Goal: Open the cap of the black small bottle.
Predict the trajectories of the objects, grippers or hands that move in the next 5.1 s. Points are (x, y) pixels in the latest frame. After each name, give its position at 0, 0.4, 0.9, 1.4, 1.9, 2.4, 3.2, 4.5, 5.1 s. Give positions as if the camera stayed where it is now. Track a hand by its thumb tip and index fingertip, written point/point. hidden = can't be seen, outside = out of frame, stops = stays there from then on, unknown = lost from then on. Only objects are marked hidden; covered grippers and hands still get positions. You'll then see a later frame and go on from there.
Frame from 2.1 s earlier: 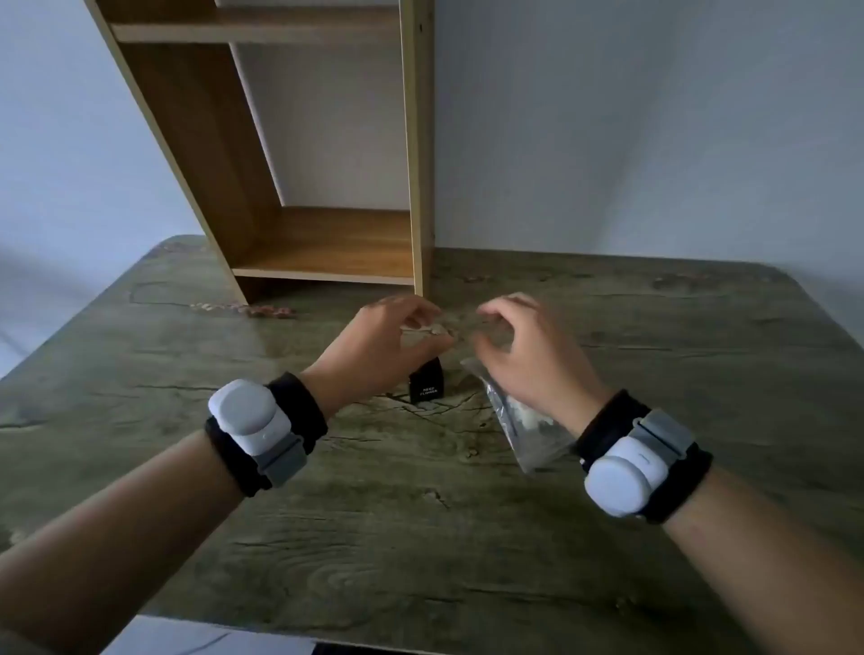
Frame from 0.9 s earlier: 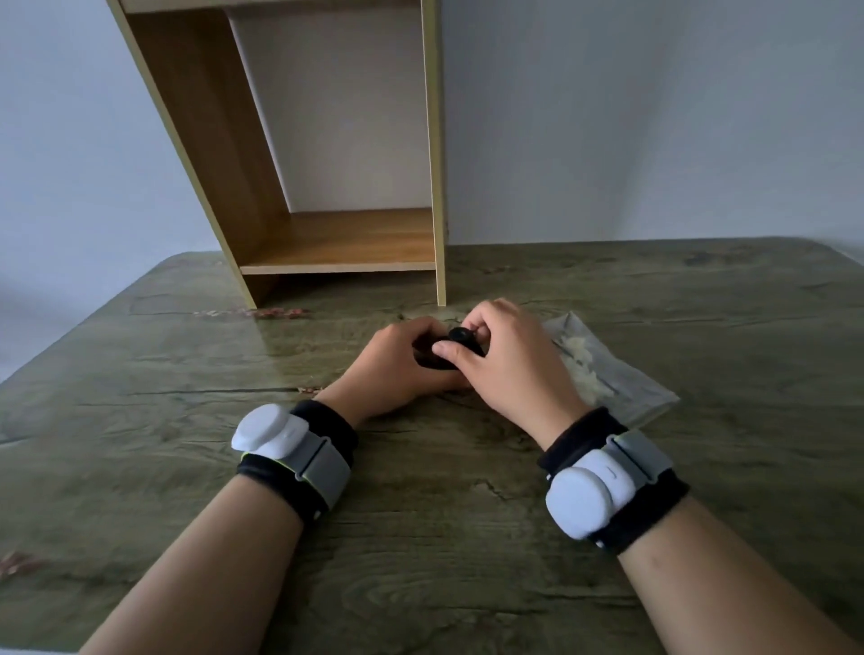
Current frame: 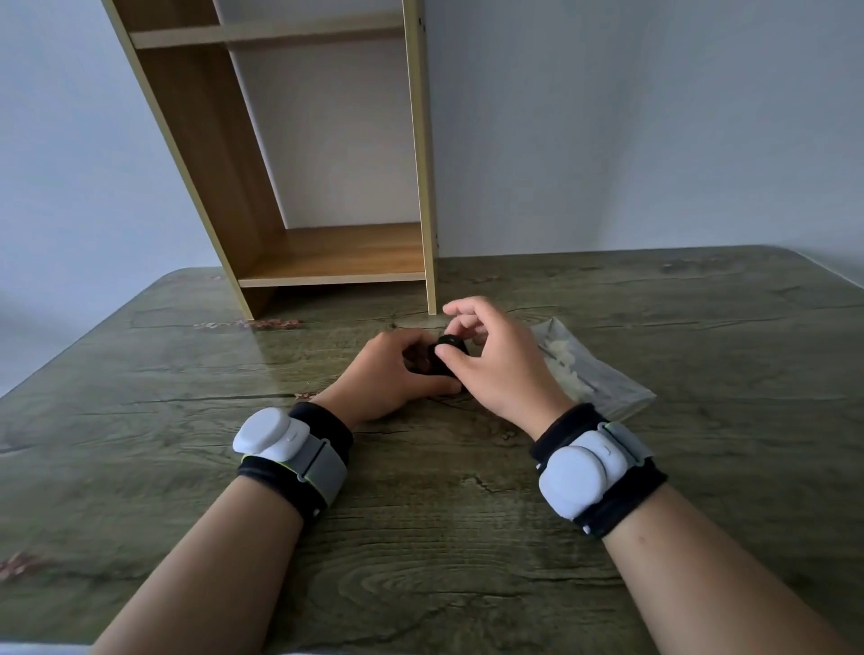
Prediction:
black bottle cap: (451, 346) (451, 345) (453, 345) (475, 318) (485, 358) hidden hidden hidden hidden
small white stopper: hidden hidden hidden (449, 340) (449, 340) (449, 340) (466, 351) hidden hidden
left hand: (457, 384)/(448, 358) (459, 385)/(449, 359) (459, 382)/(448, 359) (459, 383)/(445, 356) (456, 381)/(445, 346) (452, 373)/(449, 337) (459, 380)/(454, 353) (458, 361)/(451, 365) (445, 355)/(449, 370)
right hand: (443, 348)/(446, 312) (442, 347)/(447, 316) (448, 349)/(446, 312) (473, 325)/(470, 299) (487, 362)/(478, 334) (483, 342)/(471, 319) (479, 364)/(470, 356) (465, 331)/(470, 336) (459, 326)/(465, 336)

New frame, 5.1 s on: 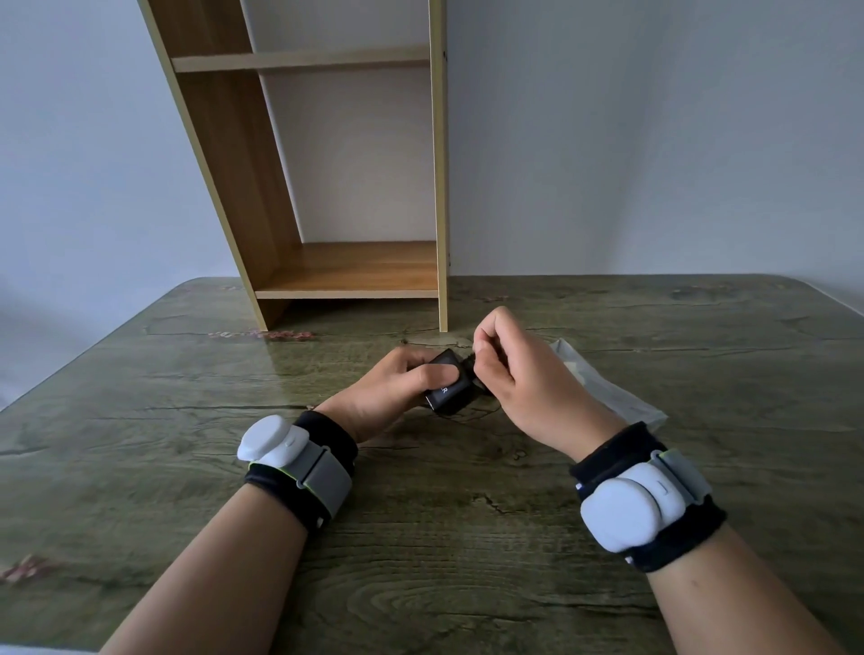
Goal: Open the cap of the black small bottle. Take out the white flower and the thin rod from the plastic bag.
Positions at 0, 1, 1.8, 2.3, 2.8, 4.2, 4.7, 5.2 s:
black bottle cap: hidden (486, 383) (486, 383) (486, 383) (486, 383) (483, 355) (457, 363) (456, 360)
small white stopper: hidden hidden (491, 344) (472, 343) hidden (411, 280) stops
left hand: (460, 373)/(463, 388) (453, 372)/(452, 390) (458, 366)/(447, 334) (476, 352)/(471, 336) (415, 267)/(408, 263) (451, 380)/(448, 346) (464, 387)/(460, 356) (465, 389)/(448, 350)
right hand: (475, 345)/(480, 355) (508, 312)/(507, 323) (497, 328)/(493, 346) (481, 336)/(474, 343) (509, 336)/(501, 332) (481, 361)/(477, 337) (458, 366)/(448, 346) (460, 366)/(454, 334)

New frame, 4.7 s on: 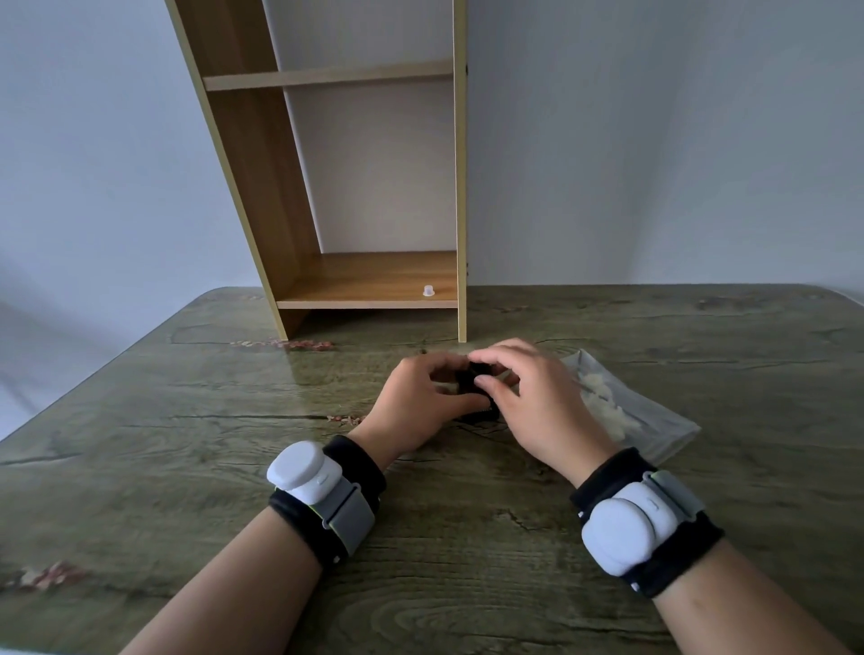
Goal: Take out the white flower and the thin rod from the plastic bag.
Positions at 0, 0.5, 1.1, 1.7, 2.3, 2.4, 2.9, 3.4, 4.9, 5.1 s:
small black bottle: (474, 397) (474, 394) (478, 402) (482, 401) (481, 404) (483, 402) (493, 397) stops
clear plastic bag: (629, 409) (629, 409) (629, 409) (629, 409) (629, 409) (629, 409) (629, 409) (643, 403) (621, 324) (600, 327)
left hand: (485, 398)/(479, 367) (485, 401)/(468, 360) (487, 408)/(472, 361) (485, 413)/(471, 363) (490, 413)/(476, 364) (489, 411)/(477, 363) (501, 372)/(490, 338) (679, 467)/(671, 419) (598, 343)/(614, 360) (562, 319)/(581, 319)
right hand: (479, 377)/(468, 357) (481, 377)/(474, 345) (466, 378)/(477, 352) (476, 375)/(482, 368) (468, 383)/(484, 374) (468, 382)/(483, 370) (564, 322)/(556, 330) (648, 376)/(637, 381) (668, 335)/(661, 320) (633, 343)/(621, 335)

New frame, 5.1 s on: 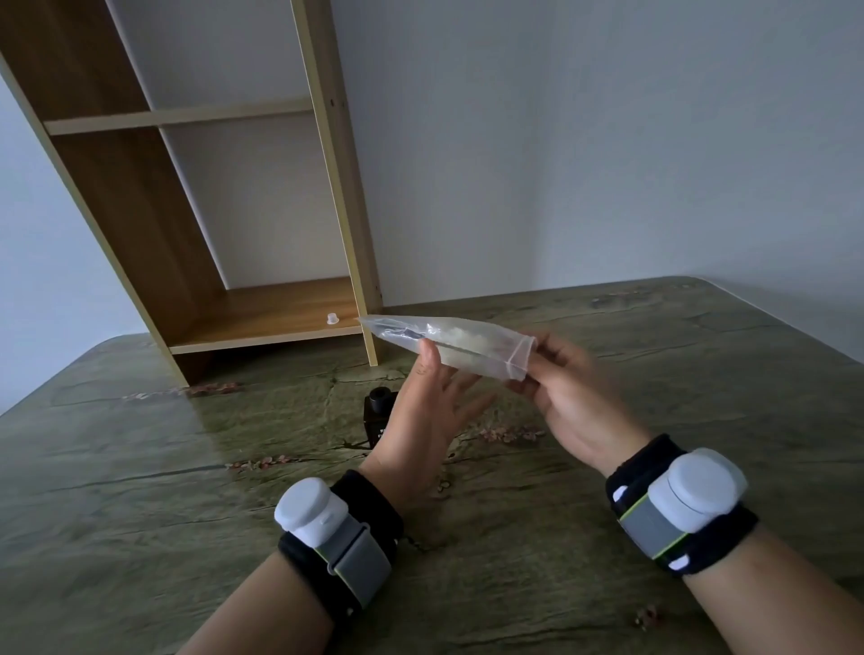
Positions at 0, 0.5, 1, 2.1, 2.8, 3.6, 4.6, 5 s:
clear plastic bag: (455, 344) (440, 352) (431, 349) (443, 366) (417, 355) (396, 352) (424, 359) (441, 356)
thin black rod: hidden hidden hidden hidden (522, 469) (511, 490) (502, 444) (502, 444)
thin black rod: hidden hidden hidden hidden (507, 395) (473, 401) stops
left hand: (434, 339)/(466, 333) (442, 342)/(402, 315) (432, 341)/(408, 325) (442, 350)/(456, 332) (420, 336)/(403, 314) (402, 333)/(386, 317) (413, 337)/(429, 332) (430, 364)/(464, 370)
right hand: (514, 351)/(503, 345) (481, 384)/(465, 399) (487, 364)/(455, 368) (453, 400)/(466, 419) (503, 408)/(516, 415) (477, 486)/(482, 467) (447, 400)/(447, 337) (454, 406)/(455, 378)

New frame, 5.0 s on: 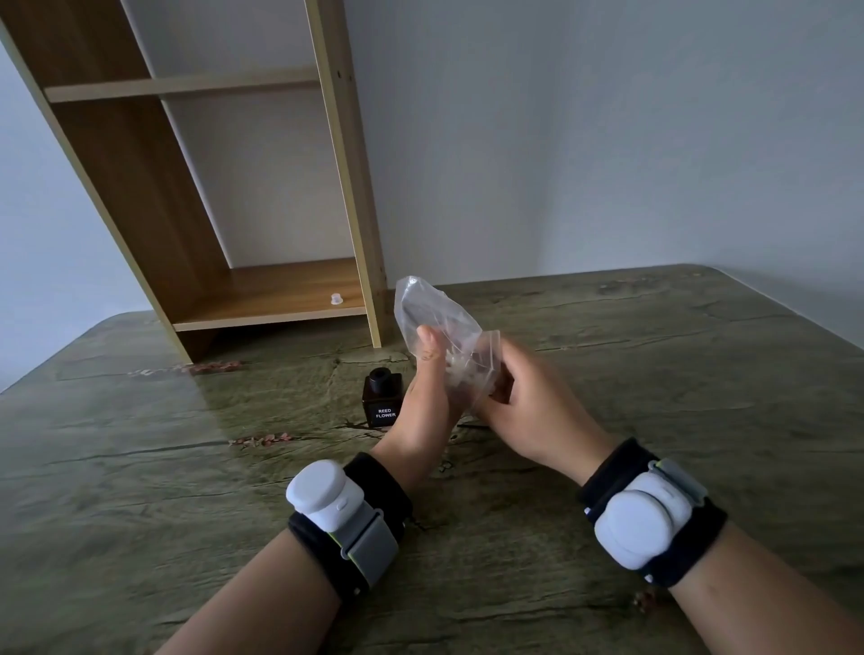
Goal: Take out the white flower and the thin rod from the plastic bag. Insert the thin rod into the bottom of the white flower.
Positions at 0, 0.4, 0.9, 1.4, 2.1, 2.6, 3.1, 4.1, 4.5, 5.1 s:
clear plastic bag: (445, 335) (423, 337) (380, 327) (444, 343) outside outside outside hidden hidden hidden
white flower: hidden (472, 367) (514, 386) (500, 398) stops
white flower: hidden hidden (540, 385) (519, 392) stops
left hand: (433, 345)/(467, 352) (408, 313)/(438, 321) (360, 319)/(366, 311) (428, 317)/(432, 303) outside outside outside outside (534, 371)/(539, 371) (469, 393)/(479, 384)
right hand: (457, 388)/(458, 360) (470, 386)/(466, 359) (522, 400)/(511, 382) (547, 332)/(537, 350) outside outside outside outside (632, 398)/(618, 397) (506, 372)/(493, 373)

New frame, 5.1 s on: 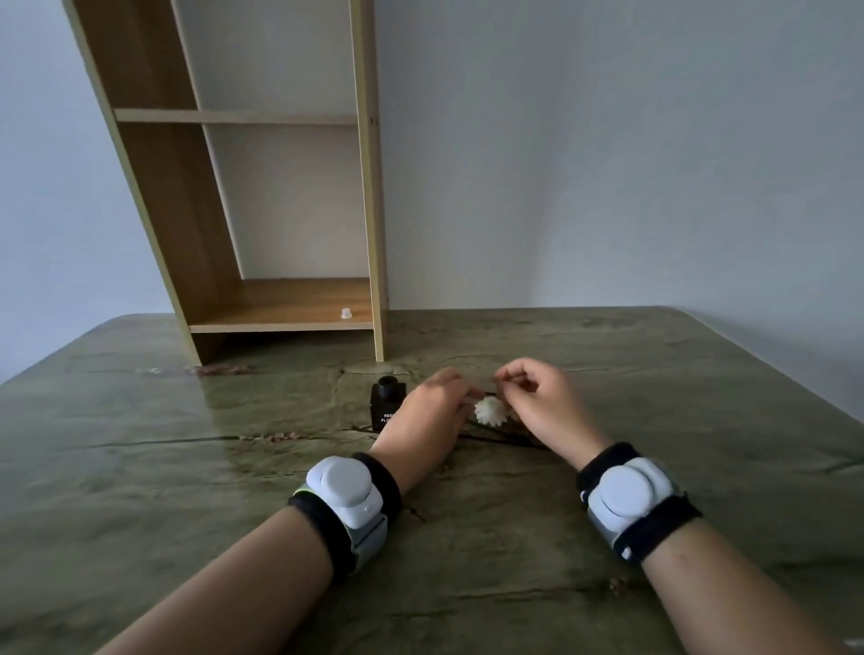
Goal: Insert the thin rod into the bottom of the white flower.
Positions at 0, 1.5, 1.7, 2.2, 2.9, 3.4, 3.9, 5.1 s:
white flower: (490, 411) (490, 411) (485, 406) (479, 388) (478, 386) (470, 382) (432, 338) (345, 280)
thin black rod: hidden (524, 354) (528, 355) (538, 343) (526, 349) (527, 351) (500, 355) (371, 339)
left hand: (468, 401)/(477, 394) (485, 397)/(479, 378) (493, 411)/(488, 390) (491, 392)/(489, 374) (491, 391)/(488, 371) (486, 386)/(479, 367) (458, 345)/(443, 345) (358, 308)/(360, 309)
right hand: (502, 384)/(491, 384) (520, 354)/(517, 362) (524, 352)/(523, 362) (540, 342)/(536, 346) (516, 350)/(522, 356) (519, 356)/(518, 359) (515, 364)/(510, 360) (499, 387)/(489, 382)

